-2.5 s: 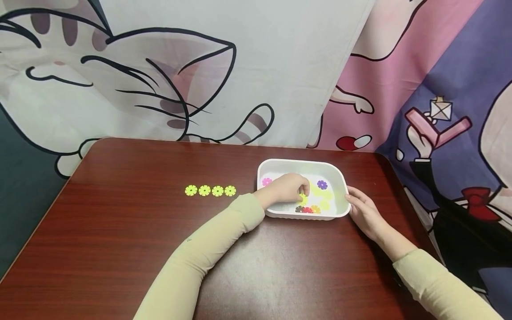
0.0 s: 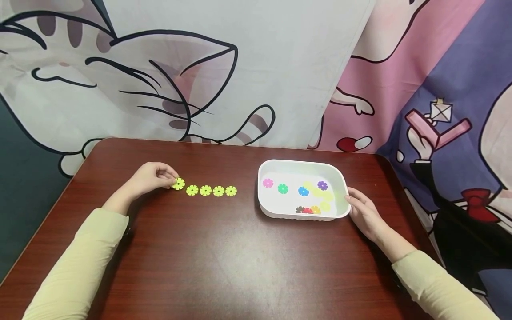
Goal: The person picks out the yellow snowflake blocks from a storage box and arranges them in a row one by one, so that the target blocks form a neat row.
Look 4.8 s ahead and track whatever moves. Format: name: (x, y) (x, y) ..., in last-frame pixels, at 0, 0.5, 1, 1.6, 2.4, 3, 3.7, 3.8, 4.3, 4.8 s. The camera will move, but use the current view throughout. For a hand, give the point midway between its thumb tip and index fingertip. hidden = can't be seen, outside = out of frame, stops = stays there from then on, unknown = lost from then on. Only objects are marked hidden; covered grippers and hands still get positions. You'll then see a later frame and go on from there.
left hand: (175, 181) (175, 184) (176, 186) (176, 183) (223, 159) (265, 157) (302, 174) (306, 176) (312, 184) (312, 186)

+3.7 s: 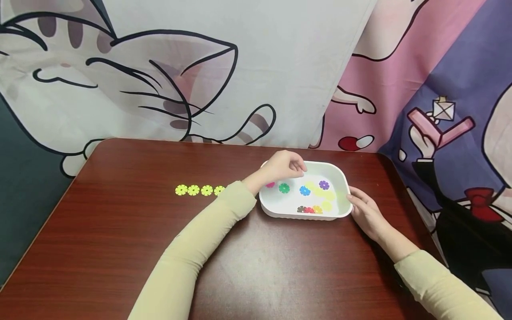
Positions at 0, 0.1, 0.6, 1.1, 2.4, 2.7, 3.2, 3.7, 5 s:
yellow snowflake block: (310, 186) (310, 186) (310, 186) (310, 185) (310, 188) (309, 188) (304, 182) (283, 173) (198, 173)
left hand: (304, 173) (307, 175) (314, 183) (313, 185) (310, 189) (310, 188) (305, 179) (283, 170) (194, 169)

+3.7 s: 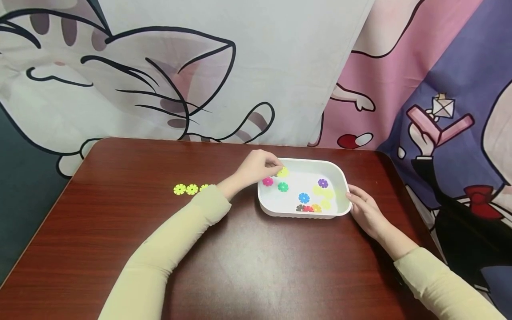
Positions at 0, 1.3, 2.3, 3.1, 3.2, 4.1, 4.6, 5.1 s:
yellow snowflake block: (282, 172) (197, 172) (167, 186) stops
left hand: (282, 169) (193, 169) (164, 183) (162, 186) (162, 186) (186, 167) (226, 159) (259, 161)

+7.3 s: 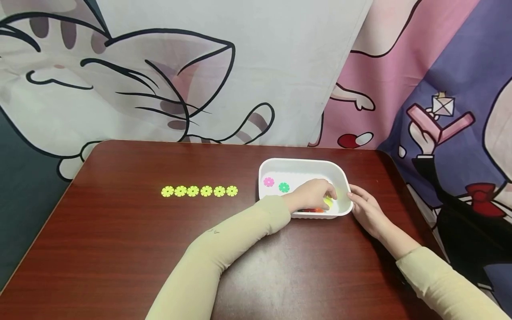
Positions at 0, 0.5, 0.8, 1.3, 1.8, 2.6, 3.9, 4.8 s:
yellow snowflake block: (328, 203) (327, 203) (328, 204) (327, 204) (327, 204) (325, 206) (282, 177) (220, 177)
left hand: (333, 205) (331, 204) (330, 205) (329, 204) (328, 205) (329, 205) (283, 174) (218, 173)

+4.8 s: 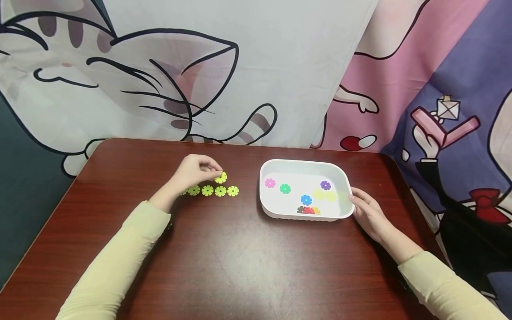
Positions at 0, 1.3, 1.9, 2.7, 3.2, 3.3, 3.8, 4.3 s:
yellow snowflake block: (221, 177) (157, 187) stops
left hand: (219, 173) (155, 184) (151, 186) (152, 186) (158, 178) (162, 175) (192, 162) (224, 155)

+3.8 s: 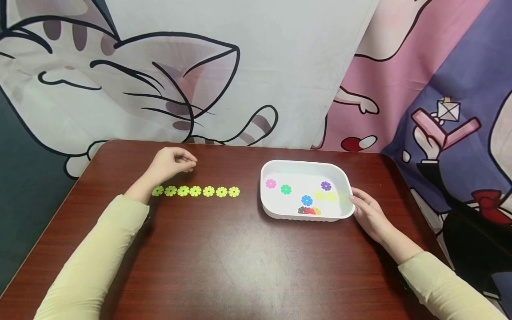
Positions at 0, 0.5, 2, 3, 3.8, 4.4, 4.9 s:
left hand: (193, 163) (225, 156) (317, 182) (323, 193) (321, 197) stops

